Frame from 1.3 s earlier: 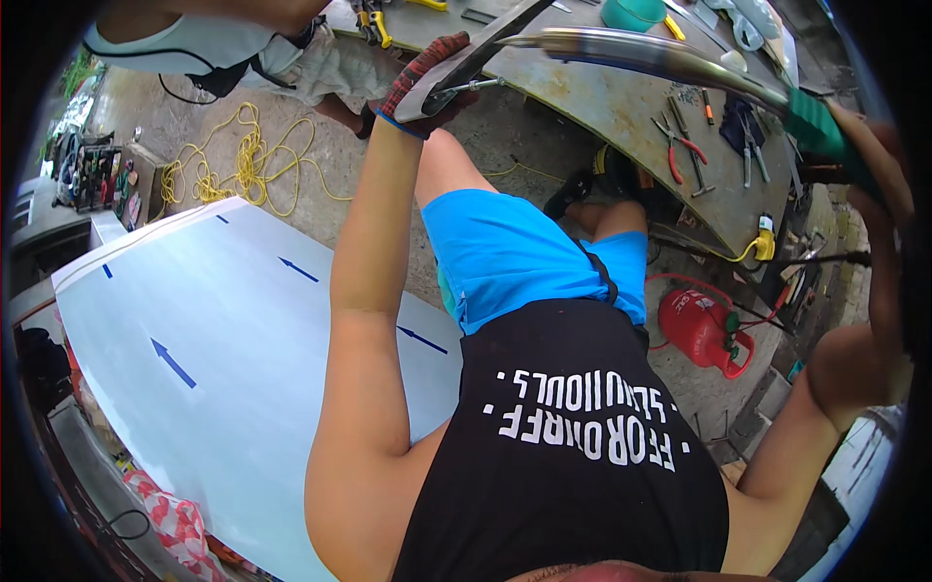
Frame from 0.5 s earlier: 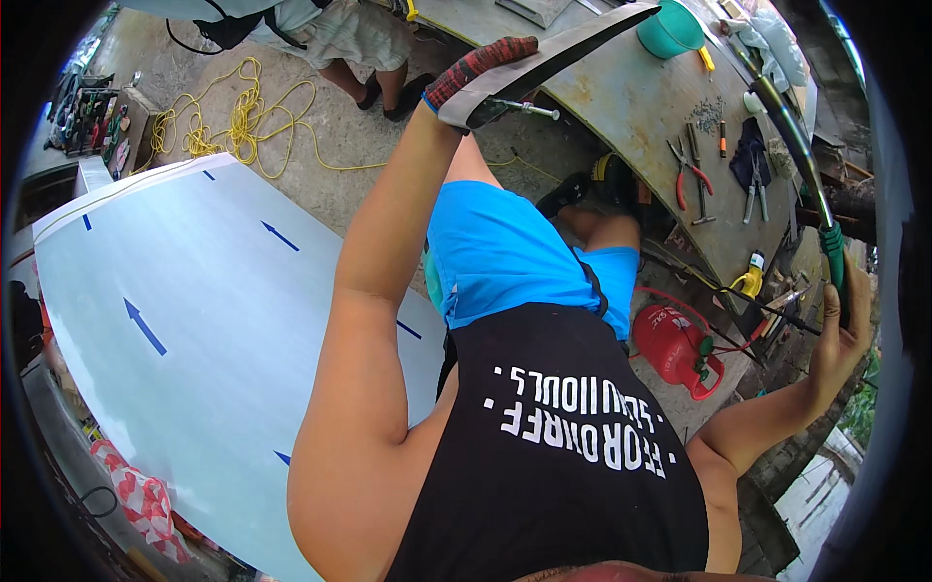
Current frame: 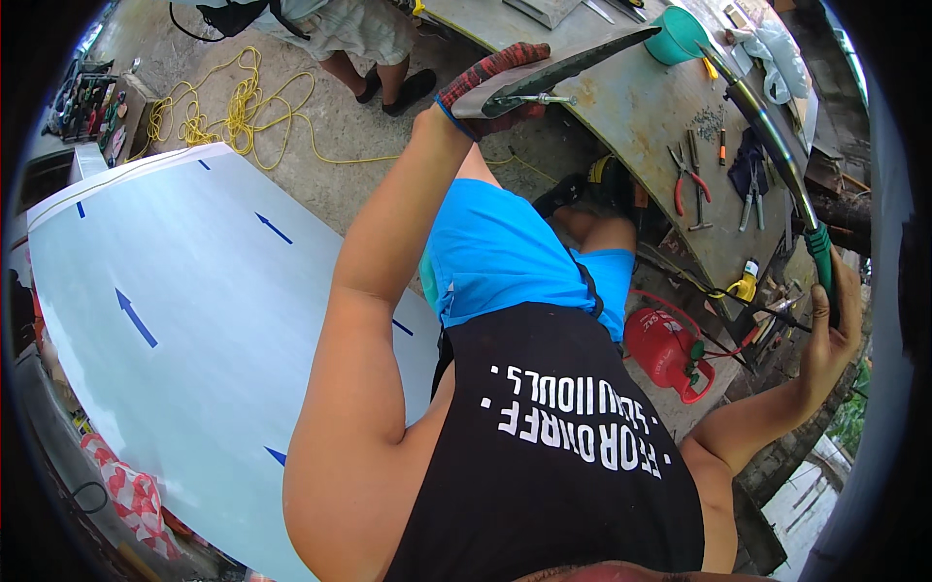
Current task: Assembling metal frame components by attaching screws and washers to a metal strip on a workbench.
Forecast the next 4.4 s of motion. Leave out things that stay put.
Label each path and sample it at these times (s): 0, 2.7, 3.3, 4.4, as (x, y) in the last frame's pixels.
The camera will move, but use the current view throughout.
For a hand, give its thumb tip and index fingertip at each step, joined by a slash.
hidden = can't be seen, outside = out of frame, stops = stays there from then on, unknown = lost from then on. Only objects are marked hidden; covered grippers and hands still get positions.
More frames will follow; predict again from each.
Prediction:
long curved metal strip: (556, 70) (531, 49) (549, 44) (543, 33)
green-handled soldering iron: (808, 218) (666, 108) (828, 226) (772, 223)
left hand: (509, 56)/(540, 49) (470, 46)/(493, 43) (490, 77)/(507, 43) (483, 42)/(508, 56)
right hand: (823, 284)/(832, 252) (574, 7)/outside (847, 308)/(862, 263) (759, 232)/(764, 237)

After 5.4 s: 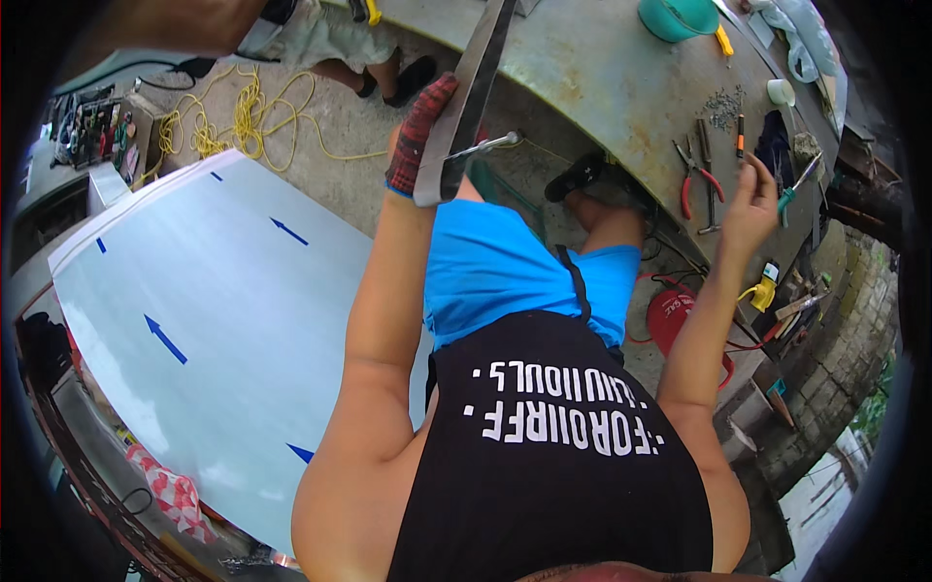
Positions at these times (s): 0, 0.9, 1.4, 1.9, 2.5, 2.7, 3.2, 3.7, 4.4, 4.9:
long curved metal strip: (485, 51) (486, 94) (484, 104) (490, 91) (488, 99) (482, 101) (471, 116) (466, 117) (455, 109) (447, 112)
left hand: (432, 82)/(464, 89) (437, 134)/(466, 117) (440, 138)/(474, 121) (446, 124)/(475, 109) (452, 118)/(485, 120) (448, 123)/(483, 139) (422, 122)/(472, 130) (420, 125)/(466, 128) (425, 124)/(437, 98) (420, 125)/(422, 91)
right hand: (749, 168)/(750, 157) (483, 184)/(494, 173) (482, 199)/(491, 188) (511, 188)/(522, 180) (528, 194)/(537, 186) (512, 227)/(520, 218) (509, 272)/(511, 264) (493, 285)/(501, 275) (520, 254)/(527, 243) (526, 249)/(533, 236)

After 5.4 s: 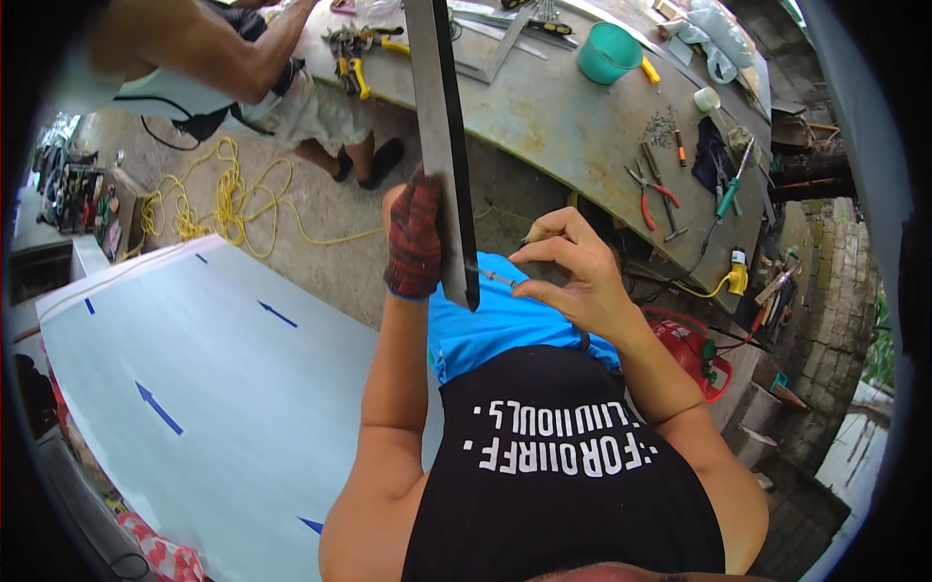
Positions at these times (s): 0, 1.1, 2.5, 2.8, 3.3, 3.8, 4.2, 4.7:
long curved metal strip: (440, 124) (524, 148) (538, 129) (540, 141) (546, 46) (642, 185) (447, 66) (464, 132)
left hand: (428, 184)/(436, 162) (464, 240)/(511, 225) (465, 140)/(469, 119) (518, 180)/(513, 147) (590, 95)/(576, 61) (600, 120)/(625, 92) (528, 82)/(508, 62) (486, 125)/(491, 122)
right hand: (524, 280)/(526, 255) (535, 173)/(535, 145) (542, 144)/(539, 121) (532, 137)/(522, 126) (578, 94)/(566, 47) (661, 185)/(678, 140) (650, 196)/(660, 170) (649, 214)/(653, 198)

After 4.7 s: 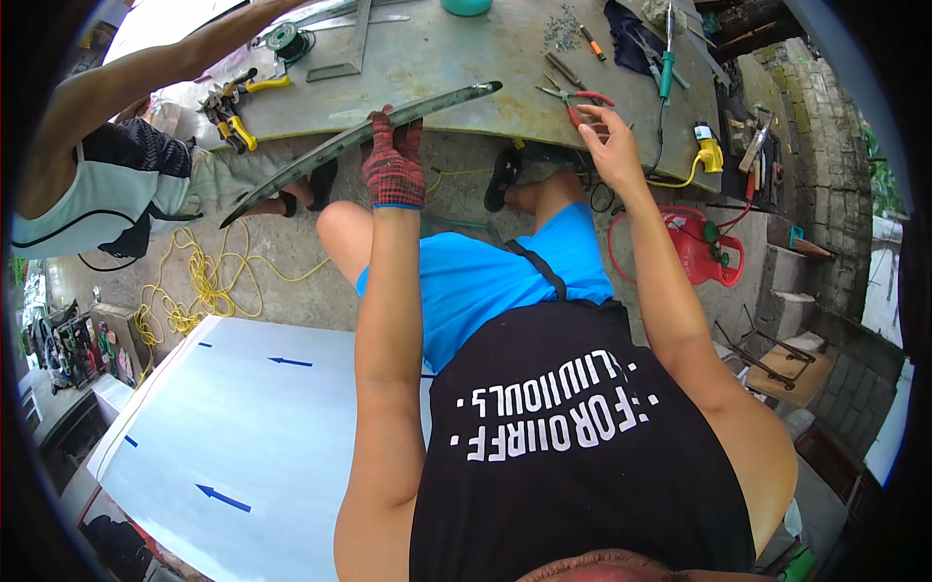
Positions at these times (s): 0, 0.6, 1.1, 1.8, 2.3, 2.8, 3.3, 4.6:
long curved metal strip: (357, 134) (397, 127) (413, 117) (424, 118) (449, 104) (435, 89) (437, 88) (454, 83)
left hand: (372, 117)/(379, 110) (415, 106)/(424, 105) (451, 88)/(446, 90) (471, 98)/(464, 86) (484, 190)/(484, 169) (481, 200)/(483, 156) (489, 183)/(482, 140) (393, 161)/(379, 144)
right hand: (581, 128)/(579, 109) (575, 121)/(572, 105) (554, 126)/(549, 110) (494, 101)/(485, 111) (494, 86)/(487, 93) (494, 66)/(490, 71) (486, 66)/(483, 72) (492, 83)/(489, 99)

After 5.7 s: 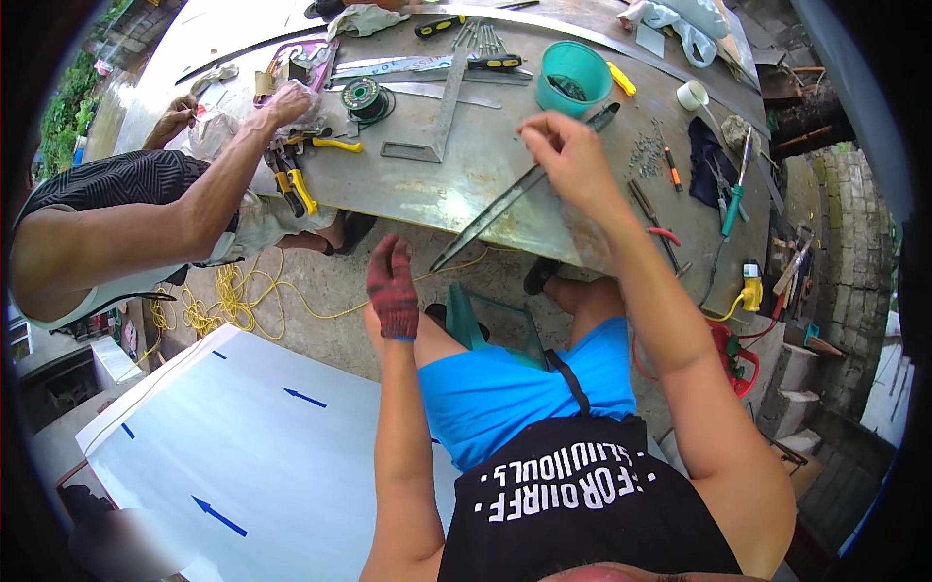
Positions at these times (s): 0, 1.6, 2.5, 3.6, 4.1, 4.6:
long silver screw: hidden hidden (431, 20) (490, 319) (512, 334) (511, 348)
left hand: (400, 251)/(394, 237) (380, 282)/(381, 270) (375, 282)/(378, 270) (460, 326)/(467, 318) (475, 342)/(480, 334) (471, 354)/(476, 344)
right hand: (525, 135)/(522, 132) (501, 48)/(512, 44) outside (504, 307)/(498, 311) (518, 339)/(520, 329) (515, 352)/(516, 341)

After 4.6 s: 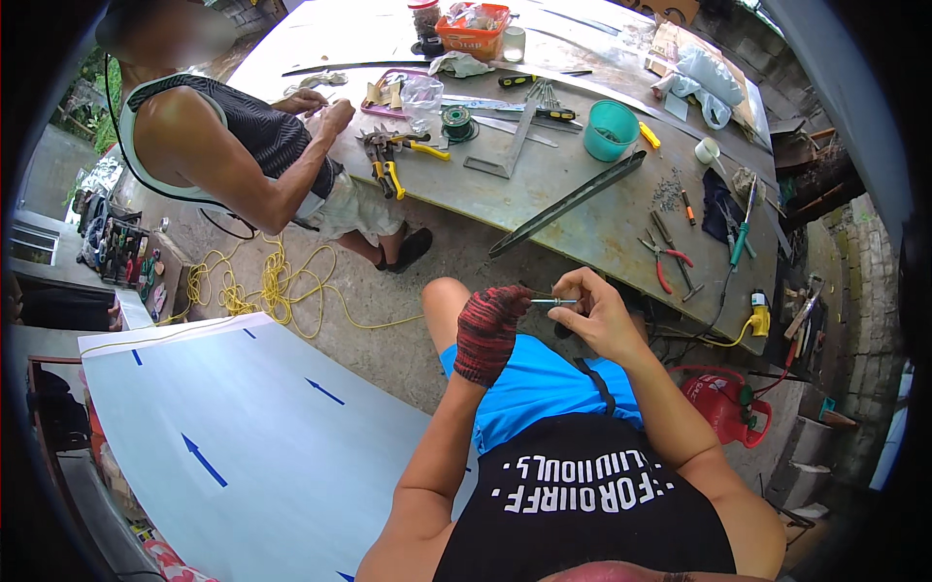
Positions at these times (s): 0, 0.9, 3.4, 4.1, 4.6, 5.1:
long silver screw: (552, 301) (530, 308) (373, 306) (525, 319) (522, 315) hidden
left hand: (519, 307)/(525, 296) (507, 313)/(512, 303) (355, 323)/(346, 284) (509, 319)/(510, 314) (504, 315)/(505, 313) (553, 299)/(553, 264)
right hand: (556, 300)/(556, 297) (540, 314)/(544, 310) (655, 207)/(631, 192) (536, 325)/(542, 315) (534, 321)/(538, 319) (554, 310)/(550, 314)

